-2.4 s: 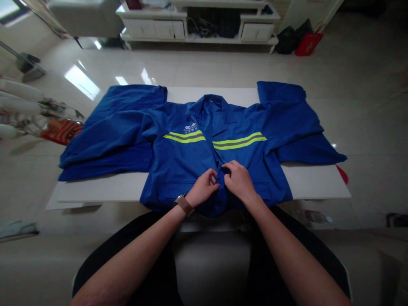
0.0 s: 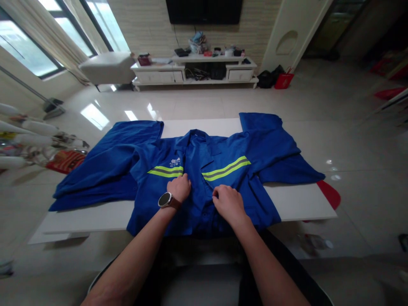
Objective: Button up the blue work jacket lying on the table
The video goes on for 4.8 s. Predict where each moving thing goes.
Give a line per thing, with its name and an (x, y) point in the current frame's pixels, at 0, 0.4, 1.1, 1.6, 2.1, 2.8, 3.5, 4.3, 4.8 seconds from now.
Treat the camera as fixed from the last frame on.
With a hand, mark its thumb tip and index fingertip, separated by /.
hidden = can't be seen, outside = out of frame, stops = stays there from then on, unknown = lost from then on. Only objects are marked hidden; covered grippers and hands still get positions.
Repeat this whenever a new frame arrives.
left hand: (190, 180)/(187, 181) (179, 180)/(179, 179) (195, 181)/(195, 181) (200, 188)/(198, 187) (199, 192)/(201, 192) (205, 187)/(201, 190) (206, 187)/(201, 189) (203, 189)/(199, 181) (204, 188)/(200, 182)
right hand: (217, 195)/(214, 197) (220, 195)/(216, 197) (219, 196)/(215, 195) (213, 188)/(206, 188) (207, 189)/(205, 186) (208, 189)/(206, 186) (211, 190)/(208, 183) (212, 191)/(206, 184) (209, 186)/(207, 184)

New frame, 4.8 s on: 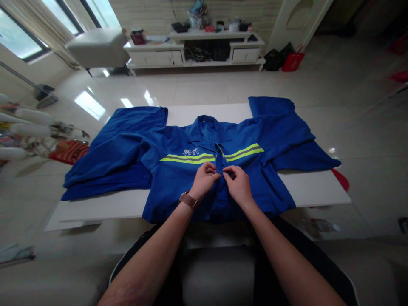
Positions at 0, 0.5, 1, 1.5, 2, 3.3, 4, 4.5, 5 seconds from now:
left hand: (221, 175)/(215, 170) (221, 173)/(214, 169) (221, 172)/(213, 168) (220, 172)/(211, 166) (220, 173)/(211, 166) (217, 172)/(217, 180) stops

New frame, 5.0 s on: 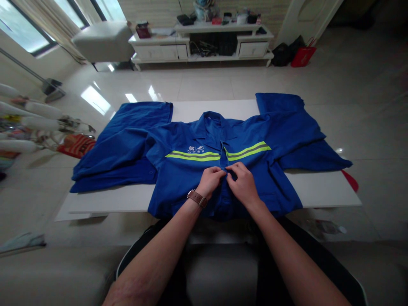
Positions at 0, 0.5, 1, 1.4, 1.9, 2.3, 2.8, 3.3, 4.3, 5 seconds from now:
left hand: (226, 173)/(223, 175) (225, 174)/(222, 174) (218, 173)/(219, 176) (214, 167)/(217, 165) (218, 159)/(217, 156) (217, 156)/(217, 156) (218, 152)/(221, 151) (223, 147)/(222, 151) (221, 146)/(218, 145) (223, 149)/(218, 143)
right hand: (230, 174)/(224, 170) (232, 175)/(224, 170) (224, 173)/(220, 169) (230, 164)/(225, 160) (234, 164)/(227, 155) (235, 162)/(226, 151) (231, 159)/(222, 149) (230, 160)/(219, 157) (230, 159)/(221, 148) (229, 161)/(222, 147)

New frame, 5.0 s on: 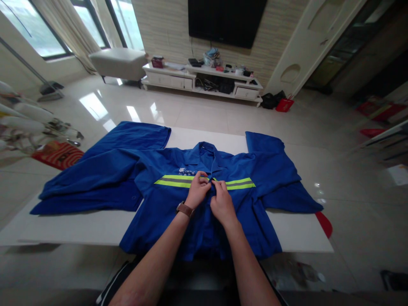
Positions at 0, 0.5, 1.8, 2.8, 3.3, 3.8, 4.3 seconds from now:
blue work jacket with yellow stripes: (208, 194) (208, 194) (208, 195) (203, 188) (199, 188) (197, 201) (197, 200)
left hand: (212, 184)/(207, 177) (209, 185)/(208, 180) (207, 181)/(205, 178) (127, 129)/(125, 131) (163, 208)/(173, 193) (197, 260)/(215, 242) (182, 253)/(190, 238)
right hand: (216, 197)/(211, 181) (217, 197)/(210, 184) (216, 196)/(209, 186) (259, 140)/(260, 142) (237, 205)/(231, 193) (241, 286)/(233, 260) (242, 282)/(234, 250)

